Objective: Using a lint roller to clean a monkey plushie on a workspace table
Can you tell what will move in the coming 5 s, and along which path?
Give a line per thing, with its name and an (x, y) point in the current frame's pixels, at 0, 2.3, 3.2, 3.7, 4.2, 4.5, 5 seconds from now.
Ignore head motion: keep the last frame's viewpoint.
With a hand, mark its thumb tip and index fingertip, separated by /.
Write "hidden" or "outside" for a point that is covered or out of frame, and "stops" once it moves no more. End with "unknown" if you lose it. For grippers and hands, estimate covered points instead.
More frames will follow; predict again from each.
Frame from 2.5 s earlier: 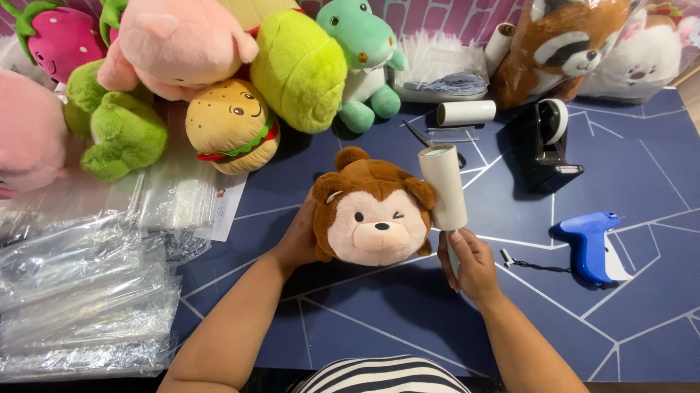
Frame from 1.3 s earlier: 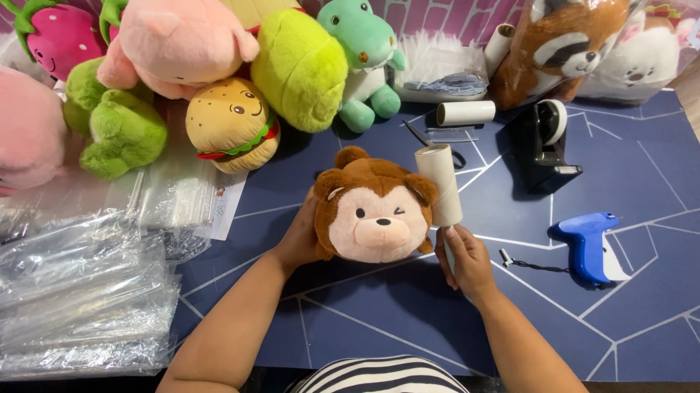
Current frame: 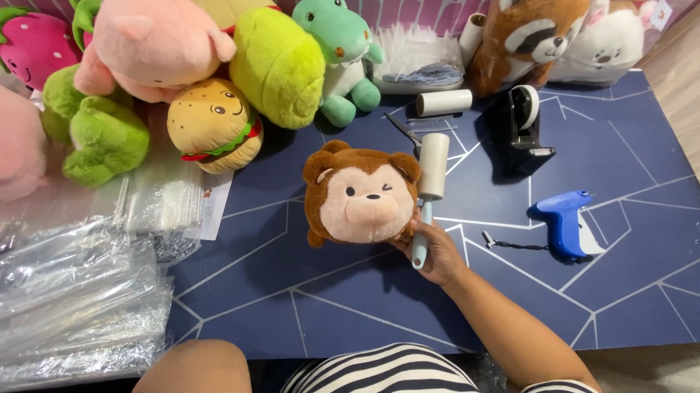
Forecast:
brown monkey plushie: (361, 194) (360, 198) (359, 203) (348, 205) (354, 207) (354, 211) (355, 206)
lint roller with light blue handle: (431, 180) (433, 178) (462, 139) (396, 185) (424, 137) (384, 184) (380, 207)
left hand: (350, 347)/(370, 341) (358, 323)/(286, 329) (340, 231)/(326, 165) (331, 201)/(333, 171) (335, 218)/(327, 181) (338, 221)/(328, 180) (349, 229)/(344, 181)
right hand: (410, 218)/(403, 206) (411, 222)/(415, 219) (479, 175)/(457, 184) (434, 214)/(449, 223) (453, 176)/(468, 179) (430, 203)/(429, 186) (428, 215)/(423, 197)

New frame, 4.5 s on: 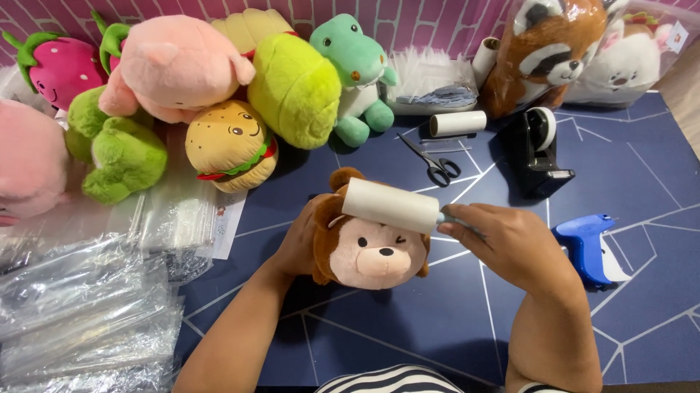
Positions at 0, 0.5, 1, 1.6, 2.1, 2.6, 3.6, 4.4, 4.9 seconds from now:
brown monkey plushie: (370, 236) (371, 230) (368, 228) (356, 206) (354, 200) (360, 206) (368, 225) (365, 218) (356, 202)
lint roller with light blue handle: (401, 209) (398, 233) (404, 192) (405, 171) (411, 152) (406, 161) (378, 185) (387, 162) (398, 127)
left hand: (353, 246)/(344, 204) (365, 255)/(360, 205) (354, 255)/(342, 206) (355, 241)/(325, 187) (353, 239)/(321, 184) (350, 243)/(320, 187) (353, 245)/(334, 200) (350, 245)/(328, 195) (350, 243)/(323, 186)
right hand: (449, 229)/(448, 211) (448, 242)/(443, 223) (445, 210)/(446, 195) (444, 196)/(449, 183) (443, 190)/(449, 174) (448, 193)/(448, 177) (429, 209)/(425, 193) (432, 181)/(433, 168) (436, 170)/(434, 163)

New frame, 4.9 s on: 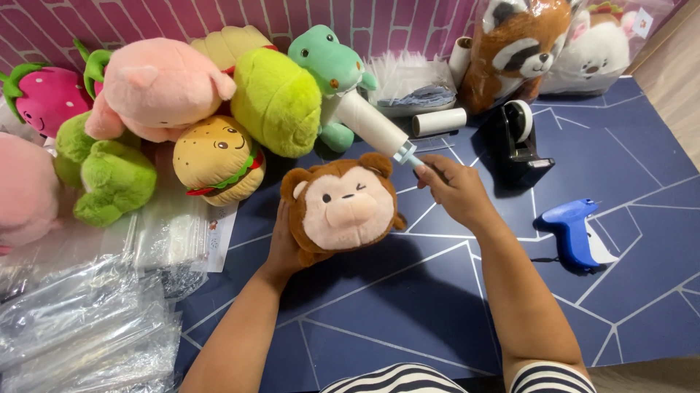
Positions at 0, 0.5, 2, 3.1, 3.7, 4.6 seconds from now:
brown monkey plushie: (342, 205) (311, 181) (307, 188) (312, 185) (313, 179) (314, 178)
lint roller with light blue handle: (378, 130) (385, 133) (353, 173) (357, 176) (349, 236) (347, 237)
left hand: (340, 246)/(309, 192) (315, 222)/(291, 188) (263, 205)/(243, 184) (273, 215)/(257, 186) (259, 208)/(253, 179) (261, 208)/(256, 179)
right hand: (418, 168)/(416, 162) (406, 176)/(400, 178) (382, 199)/(380, 186) (384, 202)/(384, 187) (383, 222)/(378, 208) (376, 223)/(379, 209)

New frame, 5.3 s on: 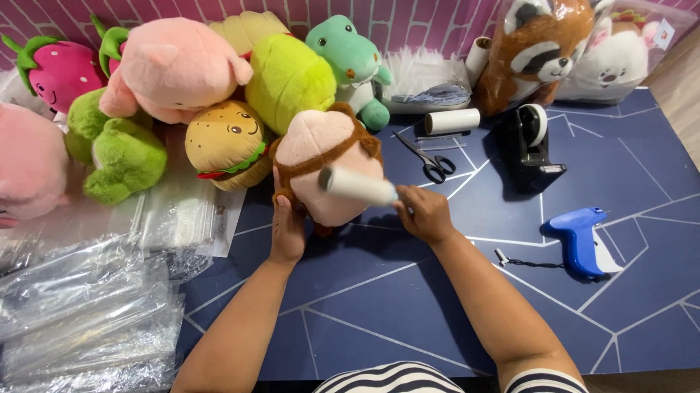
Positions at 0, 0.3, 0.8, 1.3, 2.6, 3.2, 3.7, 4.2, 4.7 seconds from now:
brown monkey plushie: (326, 166) (328, 162) (327, 159) (325, 162) (327, 163) (328, 164) (350, 196) (321, 188) (323, 193)
lint roller with light blue handle: (365, 189) (347, 222) (345, 218) (352, 220) (358, 204) (355, 212) (410, 163) (378, 231) (385, 217)
left hand: (279, 194)/(274, 164) (278, 195)/(272, 165) (277, 194)/(275, 165) (271, 189)/(278, 159) (277, 194)/(277, 163) (276, 197)/(271, 168) (353, 248)/(288, 169) (290, 192)/(315, 184) (303, 198)/(313, 187)
right hand: (391, 204)/(393, 192) (380, 216)/(385, 204) (378, 214)/(383, 202) (384, 212)/(385, 201) (387, 208)/(390, 199) (390, 212)/(391, 200) (419, 188)/(405, 185) (401, 226)/(398, 212) (419, 194)/(410, 212)

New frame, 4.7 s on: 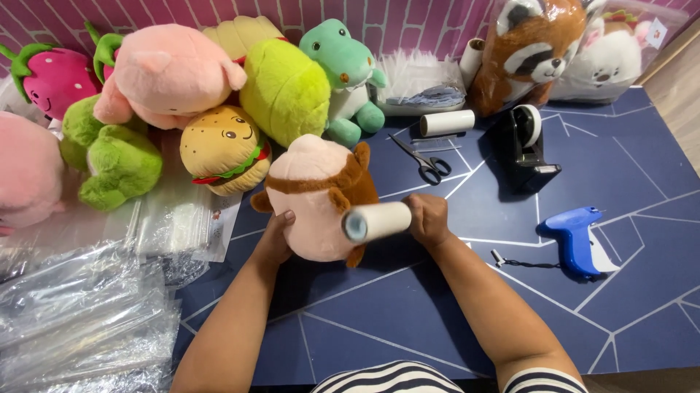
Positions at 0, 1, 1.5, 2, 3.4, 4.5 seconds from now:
brown monkey plushie: (318, 198) (318, 197) (307, 185) (312, 186) (340, 204) (347, 224)
lint roller with light blue handle: (382, 221) (387, 180) (375, 214) (359, 244) (405, 152) (382, 152)
left hand: (298, 204)/(308, 192) (302, 216)/(307, 192) (290, 208)/(305, 198) (270, 182)/(300, 182) (324, 236)/(338, 211) (317, 225)/(287, 175)
right hand: (415, 197)/(406, 216) (420, 186)/(414, 209) (412, 195)/(407, 215) (396, 218)/(396, 224) (420, 175)/(397, 204) (398, 181)/(385, 189)

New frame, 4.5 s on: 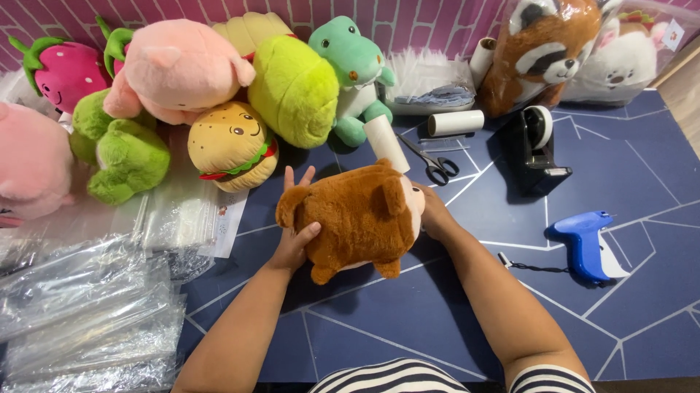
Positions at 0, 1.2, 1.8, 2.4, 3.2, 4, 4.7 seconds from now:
brown monkey plushie: (352, 222) (310, 196) (312, 190) (309, 187) (312, 194) (312, 185) (345, 187)
lint roller with light blue handle: (389, 150) (357, 180) (335, 218) (317, 247) (363, 176) (324, 224) (395, 160)
left hand: (322, 222)/(293, 171) (257, 207)/(277, 211) (237, 201)/(261, 207) (240, 199)/(261, 207) (265, 202)/(279, 207) (242, 199)/(266, 201) (299, 210)/(290, 177)
right hand: (405, 179)/(391, 187) (380, 211)/(380, 195) (367, 227)/(366, 212) (355, 245)/(352, 229) (381, 212)/(382, 200) (359, 234)/(363, 220) (386, 201)/(394, 196)

